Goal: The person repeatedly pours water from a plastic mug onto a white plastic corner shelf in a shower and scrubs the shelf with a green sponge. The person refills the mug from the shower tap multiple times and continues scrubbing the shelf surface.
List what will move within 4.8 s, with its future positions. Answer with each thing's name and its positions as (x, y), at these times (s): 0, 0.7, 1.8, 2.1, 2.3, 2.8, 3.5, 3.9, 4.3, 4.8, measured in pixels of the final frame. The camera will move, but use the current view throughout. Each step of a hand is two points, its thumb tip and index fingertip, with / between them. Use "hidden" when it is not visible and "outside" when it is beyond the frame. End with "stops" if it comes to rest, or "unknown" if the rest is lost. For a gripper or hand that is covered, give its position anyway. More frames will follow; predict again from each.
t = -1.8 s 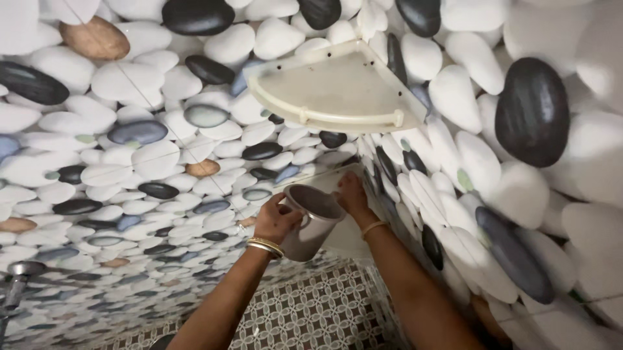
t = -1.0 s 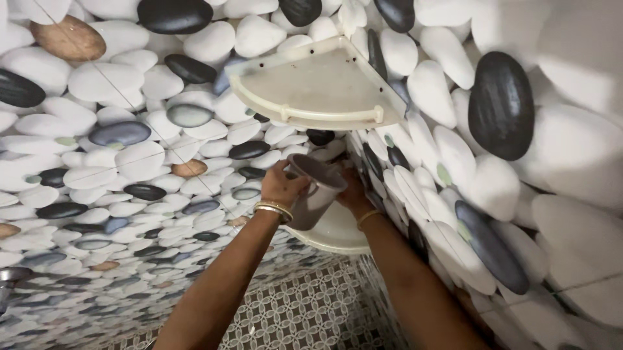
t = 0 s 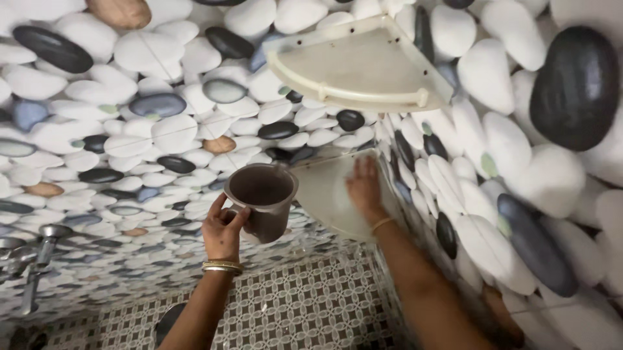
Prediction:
grey-mauve plastic mug: (262, 200) (278, 214) (317, 188) (307, 194) (308, 195) (298, 212) (311, 191) (321, 161) (288, 175) (253, 214)
left hand: (247, 210)/(230, 193) (265, 219)/(250, 196) (303, 189)/(289, 166) (292, 196)/(281, 173) (290, 197)/(281, 173) (278, 219)/(268, 196) (302, 187)/(292, 165) (312, 168)/(292, 149) (271, 185)/(255, 170) (235, 229)/(216, 211)
right hand: (345, 179)/(358, 158) (343, 181)/(356, 159) (387, 219)/(388, 207) (401, 217)/(400, 203) (393, 208)/(394, 196) (351, 168)/(371, 145) (347, 161)/(364, 144) (357, 165)/(364, 145) (320, 199)/(322, 171) (365, 165)/(382, 144)

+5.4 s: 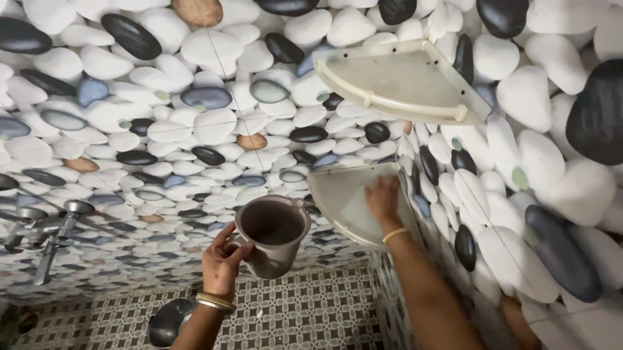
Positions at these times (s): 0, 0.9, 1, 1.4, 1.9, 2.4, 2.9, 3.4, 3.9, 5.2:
grey-mauve plastic mug: (273, 234) (292, 233) (294, 235) (299, 233) (329, 170) (392, 73) (268, 121) (223, 179) (260, 168) (311, 179)
left hand: (249, 247)/(236, 223) (269, 242)/(260, 218) (271, 244)/(263, 219) (276, 240)/(267, 213) (316, 147)/(307, 108) (410, 26)/outside (238, 105)/(216, 80) (190, 171)/(172, 144) (226, 161)/(213, 133) (286, 174)/(275, 139)
right hand: (365, 187)/(380, 175) (330, 225)/(331, 205) (337, 223)/(336, 211) (398, 217)/(404, 216) (426, 106)/(444, 101) (391, 101)/(413, 67) (395, 80)/(404, 71) (337, 81)/(354, 78) (393, 84)/(419, 70) (419, 127)/(417, 135)

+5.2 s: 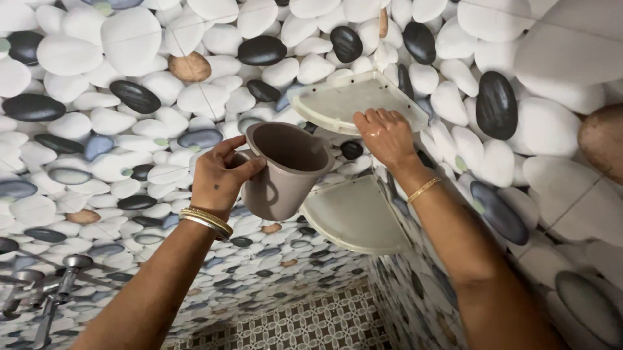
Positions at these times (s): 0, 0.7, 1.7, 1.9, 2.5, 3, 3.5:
grey-mauve plastic mug: (283, 168) (283, 175) (283, 193) (288, 200) (281, 191) (285, 193) (286, 203)
left hand: (261, 164)/(250, 140) (259, 171)/(249, 149) (260, 188)/(251, 168) (264, 199)/(254, 177) (258, 190)/(248, 167) (262, 191)/(254, 169) (261, 204)/(255, 180)
right hand: (368, 122)/(368, 127) (373, 122)/(374, 130) (395, 84)/(387, 88) (378, 84)/(375, 85) (394, 120)/(388, 126) (365, 119)/(360, 128) (366, 84)/(358, 89)

